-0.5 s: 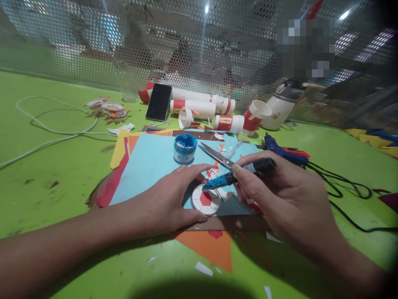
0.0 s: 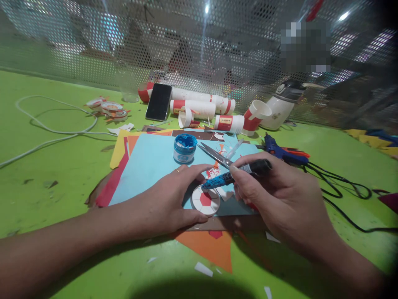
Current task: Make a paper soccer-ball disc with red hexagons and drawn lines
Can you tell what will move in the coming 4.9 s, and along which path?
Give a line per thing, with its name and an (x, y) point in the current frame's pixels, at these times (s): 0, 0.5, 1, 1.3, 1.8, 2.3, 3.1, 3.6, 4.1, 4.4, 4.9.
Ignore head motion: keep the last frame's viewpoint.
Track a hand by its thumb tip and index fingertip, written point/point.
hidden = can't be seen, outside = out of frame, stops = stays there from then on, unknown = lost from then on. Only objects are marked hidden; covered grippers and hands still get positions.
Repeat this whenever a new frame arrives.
black marker with blue paint-covered tip: (236, 176) (235, 176) (234, 178) (236, 178) (240, 177) (238, 177) (236, 179) (249, 175) (240, 179) (239, 179) (237, 180)
right hand: (233, 173)/(233, 177) (232, 173)/(232, 179) (230, 176)/(231, 178) (232, 175)/(234, 179) (235, 172)/(237, 180) (233, 173)/(235, 180) (231, 174)/(234, 181) (243, 167)/(250, 182) (235, 172)/(240, 183) (234, 173)/(238, 181) (229, 177)/(238, 186)

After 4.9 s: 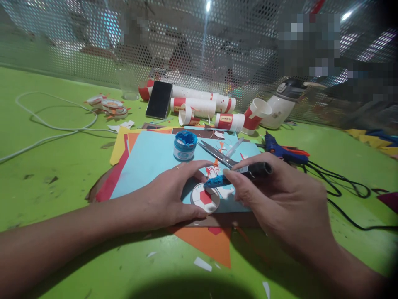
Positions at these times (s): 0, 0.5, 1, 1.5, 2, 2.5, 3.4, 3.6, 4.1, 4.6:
black marker with blue paint-covered tip: (237, 176) (254, 174) (240, 175) (236, 176) (235, 177) (234, 178) (236, 175) (236, 176) (234, 180) (242, 174)
right hand: (229, 173)/(237, 182) (244, 167)/(256, 182) (235, 168)/(243, 183) (231, 170)/(237, 179) (230, 172)/(235, 179) (229, 173)/(235, 180) (231, 168)/(237, 180) (230, 169)/(237, 180) (224, 177)/(234, 185) (235, 166)/(241, 177)

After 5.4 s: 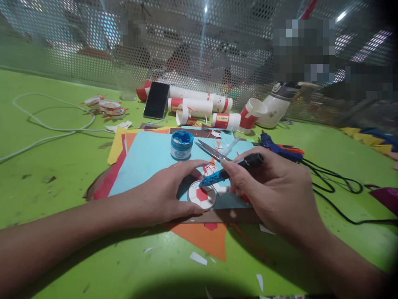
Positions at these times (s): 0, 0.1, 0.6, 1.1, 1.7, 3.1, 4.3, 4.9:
black marker with blue paint-covered tip: (231, 171) (231, 171) (245, 163) (232, 172) (229, 173) (232, 172) (229, 169) (260, 149)
right hand: (225, 163)/(235, 178) (225, 162)/(236, 178) (238, 152)/(248, 174) (226, 163)/(233, 177) (221, 165)/(234, 183) (225, 165)/(234, 177) (227, 155)/(239, 173) (267, 135)/(265, 144)

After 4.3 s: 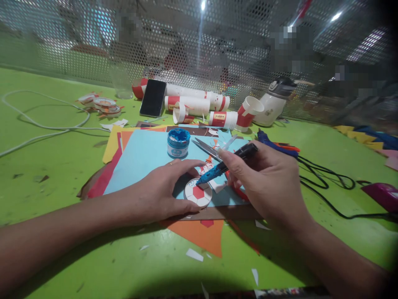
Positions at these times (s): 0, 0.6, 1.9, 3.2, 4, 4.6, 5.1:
black marker with blue paint-covered tip: (226, 165) (257, 145) (215, 109) (239, 129) (223, 122) (212, 117) (209, 117)
left hand: (201, 206)/(203, 164) (200, 205)/(199, 160) (195, 212)/(203, 170) (196, 205)/(200, 165) stops
right hand: (224, 151)/(236, 169) (264, 131)/(262, 140) (220, 92)/(223, 106) (263, 99)/(262, 124) (246, 93)/(249, 117) (215, 95)/(220, 114) (213, 103)/(214, 115)

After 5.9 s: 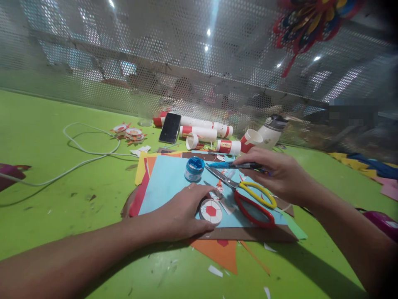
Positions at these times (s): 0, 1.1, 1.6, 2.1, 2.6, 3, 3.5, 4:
black marker with blue paint-covered tip: (235, 166) (251, 192) (240, 197) (238, 198) (237, 199) (237, 199) (237, 203) (242, 199)
left hand: (215, 226)/(220, 193) (212, 220)/(213, 181) (212, 223)/(212, 180) (215, 222)/(213, 181) stops
right hand: (242, 171)/(233, 167) (255, 190)/(252, 188) (241, 197)/(238, 194) (238, 200)/(236, 198) (236, 200)/(235, 197) (236, 201)/(234, 198) (236, 207)/(233, 200) (241, 199)/(239, 197)

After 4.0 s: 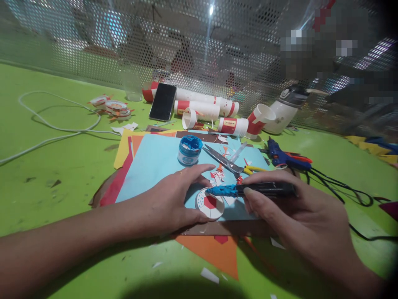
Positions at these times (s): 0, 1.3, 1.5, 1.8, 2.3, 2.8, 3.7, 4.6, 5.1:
right hand: (248, 190)/(245, 187) (241, 191)/(240, 187) (245, 191)/(245, 188) (251, 190)/(250, 187) (244, 189)/(245, 186) (240, 192)/(242, 188) (246, 189)/(251, 190) (241, 191)/(245, 190) (241, 189)/(247, 195)

